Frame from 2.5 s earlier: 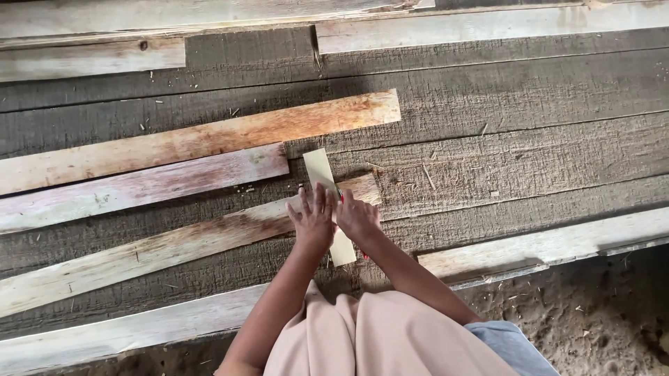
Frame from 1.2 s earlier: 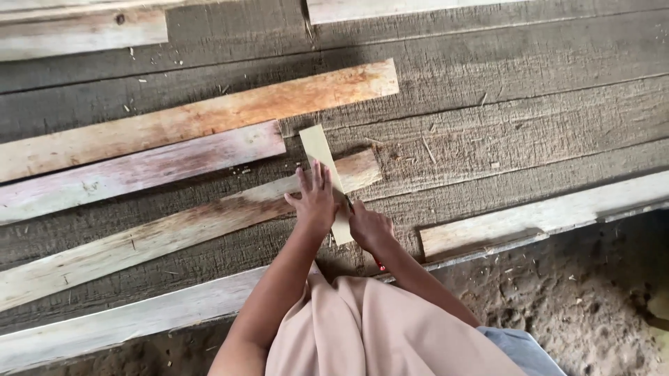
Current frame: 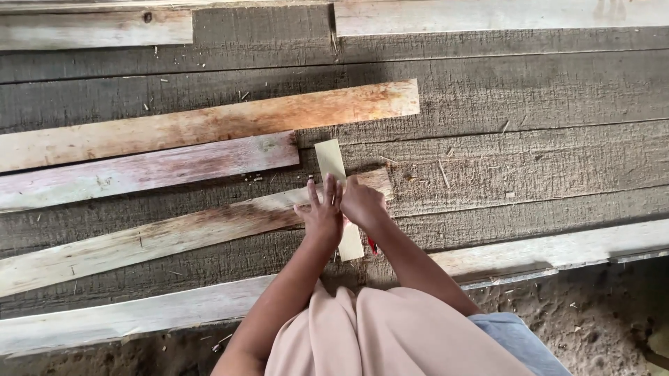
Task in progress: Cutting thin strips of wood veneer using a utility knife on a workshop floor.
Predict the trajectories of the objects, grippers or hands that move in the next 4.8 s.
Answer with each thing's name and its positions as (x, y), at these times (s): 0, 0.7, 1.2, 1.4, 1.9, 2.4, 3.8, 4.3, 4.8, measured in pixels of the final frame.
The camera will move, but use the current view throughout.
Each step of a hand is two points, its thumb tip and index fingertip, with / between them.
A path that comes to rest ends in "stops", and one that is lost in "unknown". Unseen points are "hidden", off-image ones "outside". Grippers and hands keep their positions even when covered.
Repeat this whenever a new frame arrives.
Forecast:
red utility knife: (369, 239) (375, 270) (380, 272) (374, 248) (368, 239) (372, 260) (393, 185) (387, 185) (377, 224)
small square veneer offcut: hidden hidden hidden hidden hidden hidden (370, 188) (366, 191) (400, 173)
right hand: (339, 187)/(349, 190) (356, 224)/(357, 219) (358, 222)/(361, 223) (351, 198)/(355, 195) (343, 194)/(347, 193) (352, 218)/(354, 213) (387, 188)/(389, 188) (377, 188)/(381, 188) (364, 203)/(365, 204)

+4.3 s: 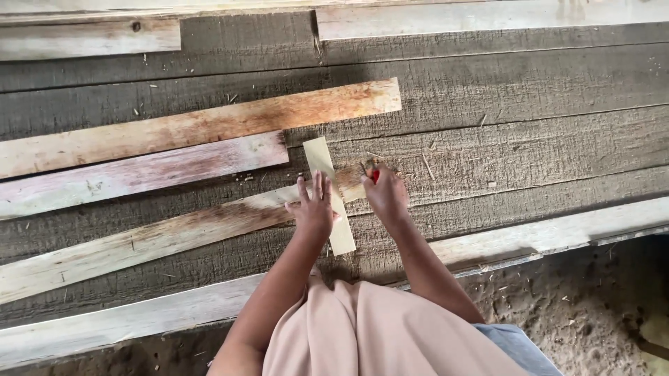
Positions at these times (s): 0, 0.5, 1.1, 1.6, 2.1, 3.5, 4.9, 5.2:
red utility knife: (374, 176) (366, 215) (355, 210) (364, 238) (374, 263) (365, 258) (384, 227) (409, 242)
long cream veneer strip with brown streaks: (183, 233) (183, 233) (183, 233) (183, 233) (183, 233) (183, 233) (196, 269) (223, 293)
small square veneer offcut: (353, 182) (396, 162) stops
left hand: (334, 215)/(327, 181) (336, 216)/(327, 181) (335, 219)/(328, 184) (331, 218)/(328, 183) (337, 215)/(327, 179) (334, 218)/(323, 182) (304, 240)/(303, 202) (331, 259)/(333, 224)
right hand: (364, 179)/(369, 180) (352, 195)/(354, 196) (341, 191)/(344, 184) (338, 192)/(342, 191) (349, 220)/(353, 216) (350, 228)/(349, 222) (369, 212)/(375, 198) (399, 232)/(401, 217)

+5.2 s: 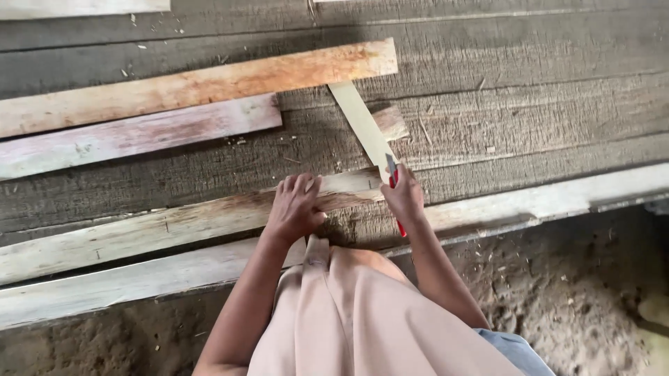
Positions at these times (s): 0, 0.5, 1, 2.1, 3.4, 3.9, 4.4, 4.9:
red utility knife: (396, 196) (389, 210) (373, 214) (419, 209) (425, 210) (424, 208) (425, 209) (402, 170)
long cream veneer strip with brown streaks: (201, 219) (229, 226) (231, 222) (239, 220) (235, 231) (232, 230) (233, 233) (230, 236)
left hand: (319, 215)/(319, 179) (348, 220)/(346, 188) (347, 220)/(345, 190) (347, 216)/(344, 187) (310, 234)/(301, 199) (311, 232)/(305, 201) (309, 227)/(305, 202) (306, 232)/(302, 207)
right hand: (386, 186)/(387, 173) (387, 208)/(390, 205) (374, 222)/(374, 213) (405, 201)/(409, 193) (412, 202)/(416, 196) (412, 202)/(414, 195) (415, 205)/(415, 197) (392, 171)/(401, 162)

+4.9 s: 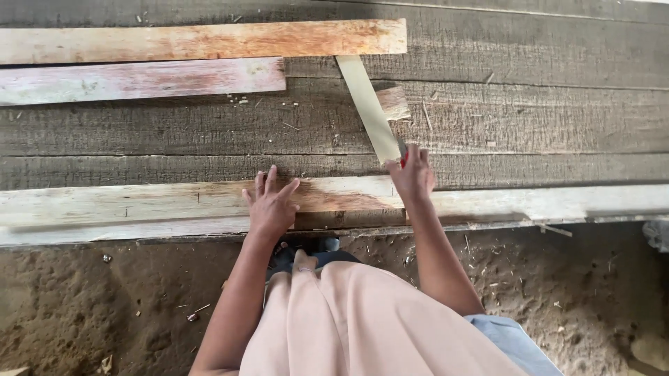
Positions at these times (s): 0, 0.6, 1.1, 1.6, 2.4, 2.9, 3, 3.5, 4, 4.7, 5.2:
red utility knife: (403, 161) (318, 192) (308, 200) (305, 201) (322, 204) (323, 201) (322, 200) (322, 200) (322, 199) (354, 196) (333, 213)
short pale guide strip: (368, 109) (300, 144) (285, 150) (283, 147) (281, 148) (282, 148) (282, 148) (282, 149) (283, 151) (283, 157) (281, 158)
left hand: (296, 209)/(296, 183) (280, 185)/(275, 169) (285, 195)/(288, 166) (279, 193)/(286, 169) (277, 197)/(286, 167) (274, 198)/(284, 167) (275, 197)/(284, 167) (277, 198)/(285, 169) (280, 201)/(286, 171) stops
right hand: (393, 160)/(404, 153) (301, 201)/(316, 189) (302, 205)/(304, 183) (296, 205)/(303, 191) (309, 202)/(305, 188) (311, 197)/(304, 179) (310, 194)/(303, 178) (310, 193)/(301, 177) (310, 192)/(301, 177) (346, 171)/(353, 168) (327, 191)/(328, 190)

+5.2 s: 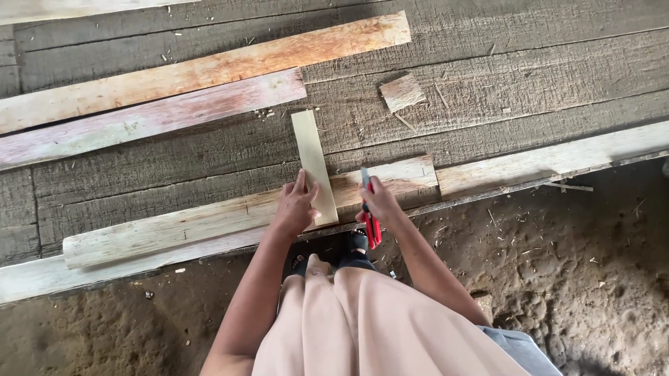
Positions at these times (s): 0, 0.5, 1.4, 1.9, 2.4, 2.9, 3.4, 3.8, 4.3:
red utility knife: (370, 211) (357, 232) (356, 238) (363, 262) (365, 249) (355, 229) (364, 245) (370, 270) (358, 233)
right hand: (361, 191)/(361, 190) (342, 200)/(344, 197) (333, 197)/(338, 196) (340, 221)/(346, 217) (348, 205)/(354, 208) (333, 187)/(339, 189) (342, 210)/(348, 208) (345, 231)/(352, 230) (337, 191)/(343, 193)

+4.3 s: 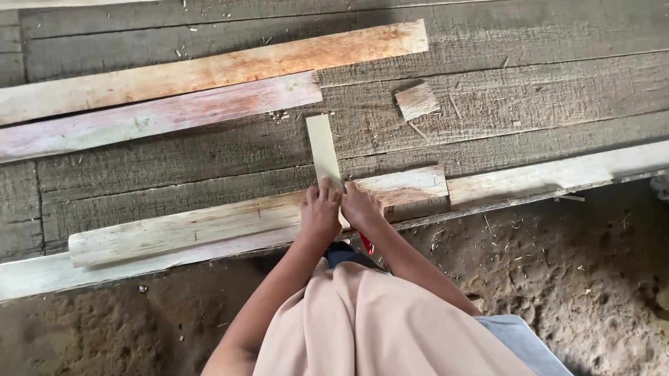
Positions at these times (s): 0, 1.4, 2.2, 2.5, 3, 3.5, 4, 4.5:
red utility knife: (364, 238) (368, 240) (375, 258) (378, 266) (372, 239) (371, 241) (374, 265) (379, 213)
left hand: (329, 220)/(336, 193) (330, 220)/(338, 194) (331, 202)/(337, 187) (331, 205)/(338, 191) (334, 218)/(341, 193) (336, 220)/(340, 194) (333, 205)/(338, 191) (336, 218)/(340, 196)
right hand: (345, 196)/(350, 198) (348, 197)/(354, 199) (354, 219)/(359, 219) (357, 229)/(362, 231) (349, 195)/(355, 197) (352, 201)/(356, 199) (354, 226)/(362, 224) (376, 213)/(380, 213)

